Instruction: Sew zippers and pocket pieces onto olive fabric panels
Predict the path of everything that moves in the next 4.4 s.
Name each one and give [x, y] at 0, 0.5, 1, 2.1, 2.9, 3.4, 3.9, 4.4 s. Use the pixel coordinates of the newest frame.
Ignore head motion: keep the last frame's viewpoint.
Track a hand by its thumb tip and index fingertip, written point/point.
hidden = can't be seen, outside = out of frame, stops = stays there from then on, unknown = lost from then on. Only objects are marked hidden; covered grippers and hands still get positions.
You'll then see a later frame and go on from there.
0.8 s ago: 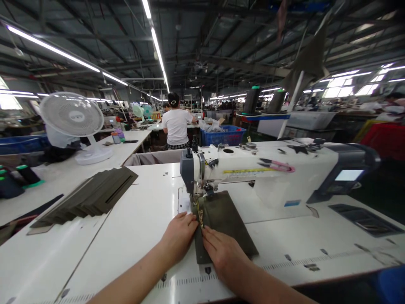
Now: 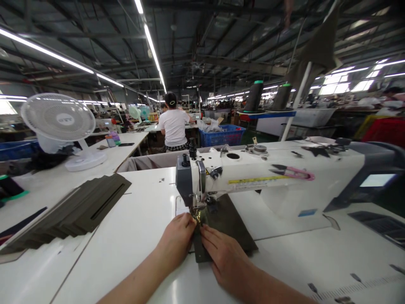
olive zipper pocket panel with attached slotted facing: [220, 225] [217, 224] [218, 224] [220, 217] [220, 217] [218, 209] [217, 211] [214, 209]
left hand: [192, 232]/[197, 231] [190, 233]/[196, 232] [189, 231]/[196, 228] [192, 239]/[201, 229] [193, 242]/[199, 240] [192, 225]/[196, 225] [193, 231]/[198, 230] [194, 224]/[197, 225]
right hand: [212, 258]/[196, 238] [204, 225]/[202, 224] [203, 212]/[204, 214] [207, 241]/[200, 233] [209, 244]/[201, 237] [205, 226]/[197, 223] [205, 227]/[198, 222] [203, 220]/[198, 222]

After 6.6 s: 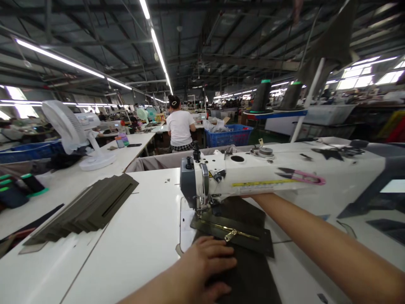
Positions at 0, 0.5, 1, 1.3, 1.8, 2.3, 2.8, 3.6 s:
olive zipper pocket panel with attached slotted facing: [244, 249] [243, 238] [240, 245] [236, 240] [237, 238] [234, 234] [235, 233] [241, 233]
left hand: [231, 290]/[241, 266] [238, 275]/[244, 256] [193, 231]/[195, 224] [197, 227]/[202, 227] [197, 226]/[202, 227] [196, 222]/[201, 225] [194, 221]/[201, 225] [196, 223]/[194, 211]

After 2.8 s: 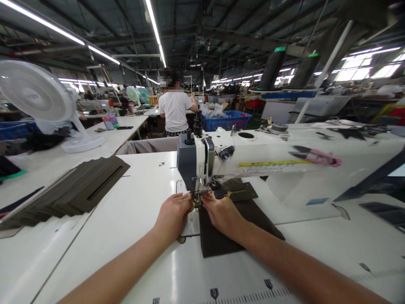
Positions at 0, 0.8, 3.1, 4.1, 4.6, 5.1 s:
olive slotted zipper facing strip: hidden hidden [142, 215] [155, 228] [154, 230] [157, 228]
left hand: [190, 205]/[196, 209] [192, 207]/[189, 195] [140, 249]/[139, 230] [161, 268]/[159, 245] [156, 272]/[160, 249] [234, 241]/[234, 238]
right hand: [207, 204]/[200, 204] [209, 206]/[216, 190] unknown

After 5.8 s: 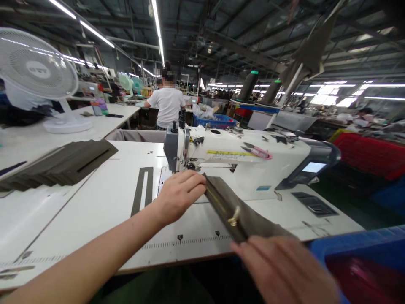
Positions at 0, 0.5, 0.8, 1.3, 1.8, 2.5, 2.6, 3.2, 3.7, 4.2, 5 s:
olive slotted zipper facing strip: [143, 191] [143, 191] [143, 191] [143, 191] [143, 191] [151, 222] [149, 226] [153, 212] [177, 224] [175, 222] [178, 205]
olive pocket panel with gold zipper: [244, 218] [217, 225] [215, 216] [209, 216] [207, 219] [199, 215] [199, 215] [199, 215] [199, 221] [197, 213] [201, 197]
left hand: [203, 192]/[205, 194] [198, 252]/[193, 202] [195, 241]/[192, 197] [197, 247]/[190, 197] [192, 263]/[194, 229] [142, 279]/[154, 225] [137, 264]/[155, 225] [152, 204]/[162, 195] [164, 212]/[175, 205] [166, 206]/[176, 199] [171, 206]/[181, 198]
right hand: [242, 253]/[233, 246] [218, 186]/[222, 195] [215, 179]/[221, 178] [223, 198]/[227, 188] [194, 209]/[189, 194] [192, 204]/[185, 191] [193, 204]/[185, 193] [186, 210]/[180, 197] [183, 214]/[175, 198] [179, 206]/[173, 190] [180, 202]/[175, 187]

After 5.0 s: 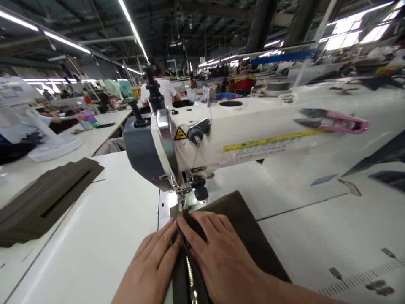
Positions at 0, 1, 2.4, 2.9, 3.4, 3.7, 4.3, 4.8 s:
olive slotted zipper facing strip: [187, 262] [187, 262] [193, 249] [191, 237] [188, 226] [193, 235] [192, 244] [189, 244]
olive pocket panel with gold zipper: [229, 249] [231, 251] [227, 264] [222, 247] [217, 231] [226, 233] [224, 237] [231, 235]
left hand: [175, 262]/[191, 237] [174, 263]/[189, 238] [180, 234]/[191, 221] unknown
right hand: [191, 245]/[177, 218] [191, 247]/[179, 221] [202, 231]/[185, 210] unknown

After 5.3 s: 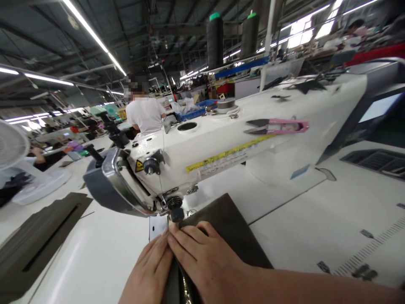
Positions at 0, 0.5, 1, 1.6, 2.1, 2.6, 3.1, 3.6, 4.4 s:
olive slotted zipper facing strip: [180, 274] [180, 270] [182, 266] [184, 271] [184, 268] [185, 270] [188, 270] [185, 270] [177, 263]
left hand: [168, 266]/[183, 239] [169, 272]/[183, 243] [171, 268]/[180, 245] [172, 253]/[180, 241] [173, 249]/[180, 237] [172, 253]/[181, 237] [173, 249]/[182, 236] [174, 244]/[181, 237] [168, 273]/[181, 259]
right hand: [176, 275]/[165, 237] [176, 268]/[166, 240] [185, 259]/[178, 231] [196, 253]/[176, 235] [194, 251]/[172, 233] [196, 250]/[176, 232] [195, 250]/[175, 232] [189, 246]/[172, 231] outside

